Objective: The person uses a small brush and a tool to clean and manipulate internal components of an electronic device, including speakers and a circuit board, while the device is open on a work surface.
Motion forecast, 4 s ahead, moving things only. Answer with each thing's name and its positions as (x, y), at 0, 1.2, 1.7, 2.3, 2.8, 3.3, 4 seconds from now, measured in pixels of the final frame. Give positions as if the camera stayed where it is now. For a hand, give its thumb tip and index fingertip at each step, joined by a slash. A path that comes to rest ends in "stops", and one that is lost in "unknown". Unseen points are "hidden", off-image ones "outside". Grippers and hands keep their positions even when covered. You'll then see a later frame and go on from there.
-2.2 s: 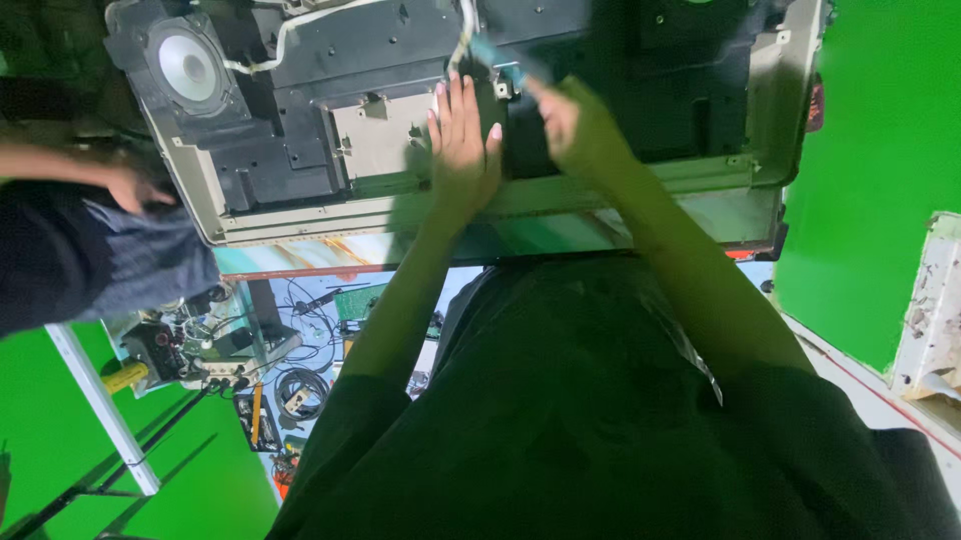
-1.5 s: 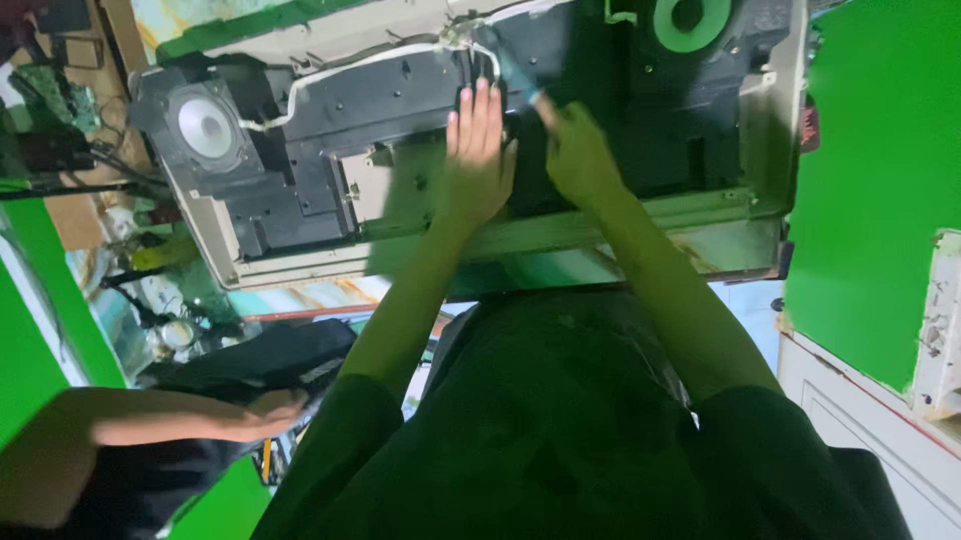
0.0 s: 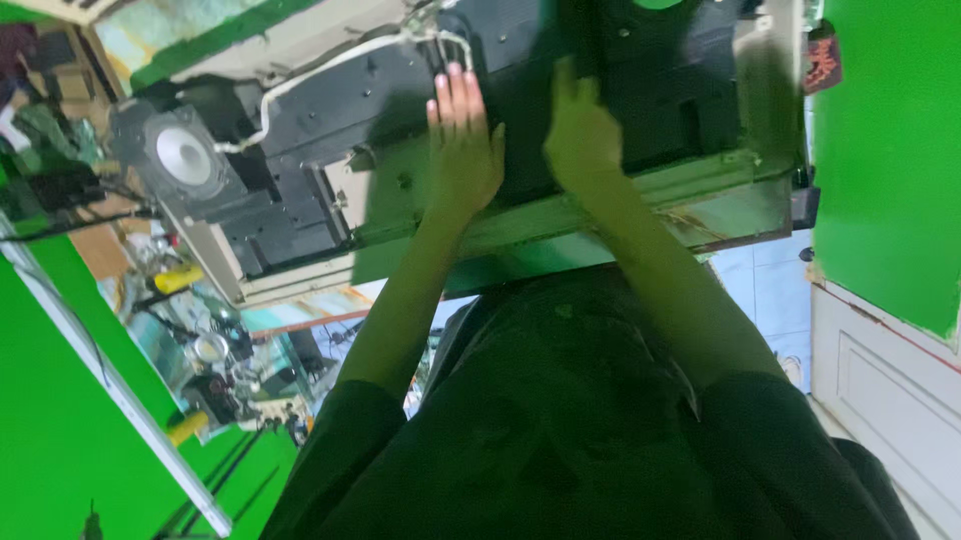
teal toothbrush: (563, 45) outside outside outside outside outside (695, 84)
left hand: (499, 121)/(466, 74) (633, 24)/outside (636, 18)/outside (622, 29)/(562, 1) (612, 42)/(564, 5) (574, 62)/(541, 21) (591, 62)/(547, 29)
right hand: (556, 119)/(547, 60) outside outside outside outside (757, 32)/(720, 22) (771, 53)/(737, 39)

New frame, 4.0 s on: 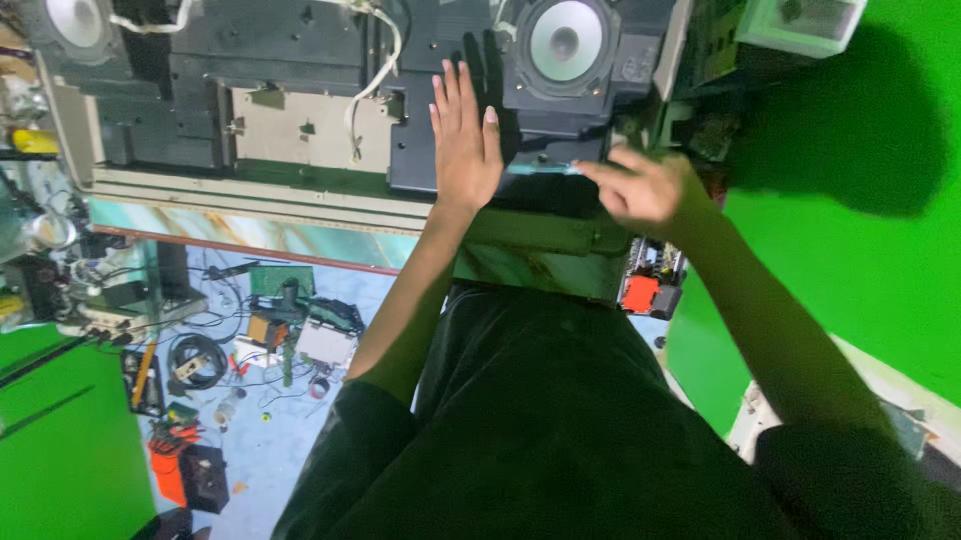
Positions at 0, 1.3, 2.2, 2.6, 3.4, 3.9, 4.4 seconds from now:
teal toothbrush: (556, 170) outside outside outside outside outside outside
left hand: (488, 111)/(460, 64) (536, 67)/(512, 20) stops
right hand: (617, 172)/(592, 147) outside outside outside outside outside outside

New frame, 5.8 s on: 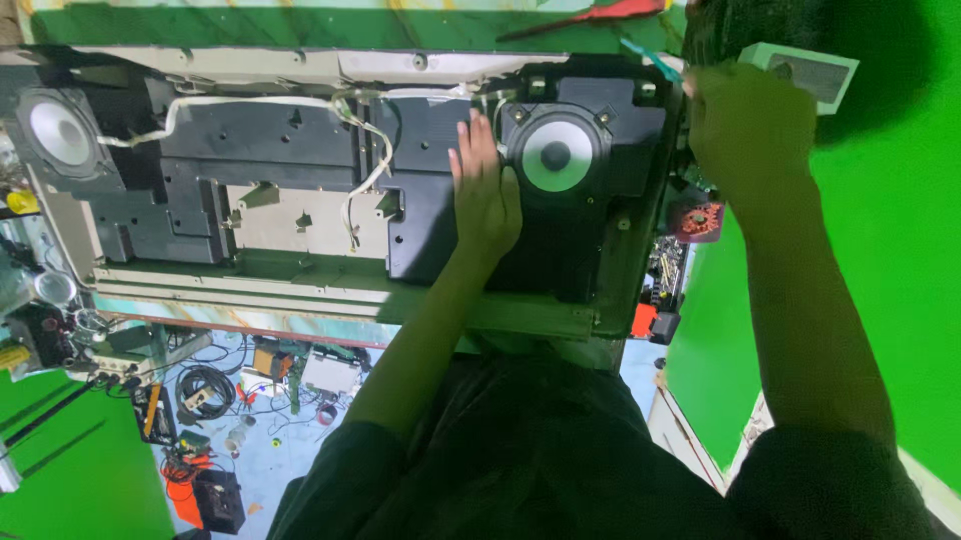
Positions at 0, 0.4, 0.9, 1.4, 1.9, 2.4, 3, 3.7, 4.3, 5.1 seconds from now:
teal toothbrush: (661, 64) (675, 126) (662, 228) (664, 213) (666, 211) (684, 216) (647, 207) (615, 252) (645, 200) (647, 214)
left hand: (507, 169)/(483, 122) (499, 165)/(480, 116) (503, 154)/(480, 107) (506, 154)/(476, 107) (520, 162)/(487, 114) (521, 160)/(489, 114) (525, 159)/(492, 111) (522, 156)/(490, 108) stops
right hand: (695, 83)/(693, 77) (697, 141)/(702, 145) (680, 257)/(674, 245) (692, 238)/(687, 217) (718, 228)/(700, 222) (740, 241)/(728, 222) (673, 252)/(665, 223) (646, 285)/(636, 248) (646, 251)/(659, 213) (691, 247)/(664, 218)

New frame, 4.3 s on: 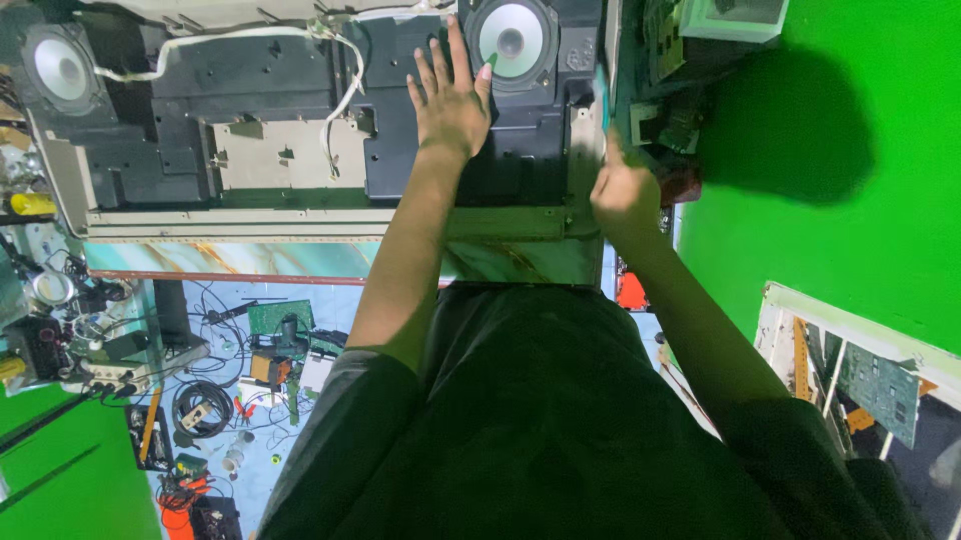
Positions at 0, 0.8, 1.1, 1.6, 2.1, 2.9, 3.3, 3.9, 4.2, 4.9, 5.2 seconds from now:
teal toothbrush: (607, 112) (607, 116) (592, 101) (588, 114) (622, 58) (670, 47) (669, 43) (606, 30) (573, 27) (571, 12) (542, 32)
right hand: (613, 163)/(622, 125) (652, 143)/(624, 118) (616, 130)/(601, 106) (616, 138)/(601, 108) (647, 105)/(629, 62) (685, 77)/(681, 44) (673, 73)/(672, 45) (632, 86)/(632, 35) (621, 62)/(626, 19) (588, 92)/(578, 33) (575, 90)/(556, 38)

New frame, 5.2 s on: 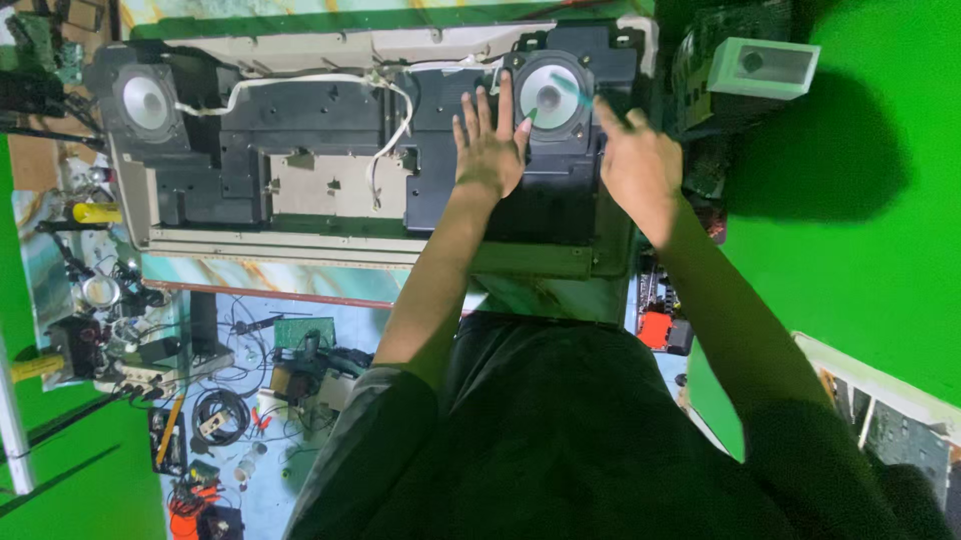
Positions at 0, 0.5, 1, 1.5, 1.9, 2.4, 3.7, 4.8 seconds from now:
teal toothbrush: (581, 94) (574, 94) (559, 130) (579, 178) (577, 161) (564, 157) (502, 193) (493, 184)
left hand: (526, 121)/(503, 75) (525, 120)/(502, 75) (522, 115)/(498, 70) (520, 116)/(500, 71) (516, 121)/(499, 76) (504, 115)/(503, 83) (520, 117)/(523, 73) (516, 119)/(522, 74)
right hand: (610, 145)/(594, 99) (608, 144)/(592, 97) (604, 175)/(587, 129) (617, 205)/(597, 175) (606, 205)/(597, 168) (586, 203)/(575, 171) (511, 239)/(517, 198) (491, 229)/(493, 202)

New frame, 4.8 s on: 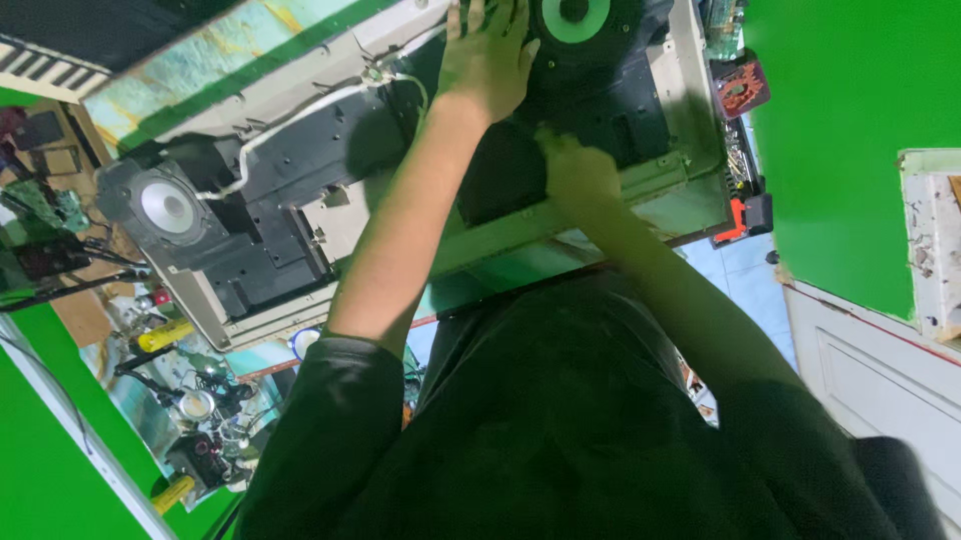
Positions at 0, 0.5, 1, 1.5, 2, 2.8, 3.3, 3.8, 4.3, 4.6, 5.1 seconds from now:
teal toothbrush: (526, 131) (502, 119) (535, 160) (597, 208) (585, 258) (399, 372) (378, 336) (371, 334) stops
left hand: (534, 43)/outside (530, 9)/(520, 11) (543, 18)/outside (538, 237)/(528, 240) (477, 332)/(470, 310) (380, 415)/(337, 413) (380, 362)/(323, 356) (378, 353)/(333, 341) (374, 351)/(333, 337) stops
right hand: (541, 179)/(532, 151) (538, 169)/(516, 129) (569, 184)/(556, 158) (633, 235)/(621, 221) (621, 284)/(603, 258) (438, 376)/(414, 367) (421, 342)/(392, 328) (401, 338)/(384, 325) (394, 342)/(401, 339) (395, 341)/(382, 330) (399, 338)/(382, 327)

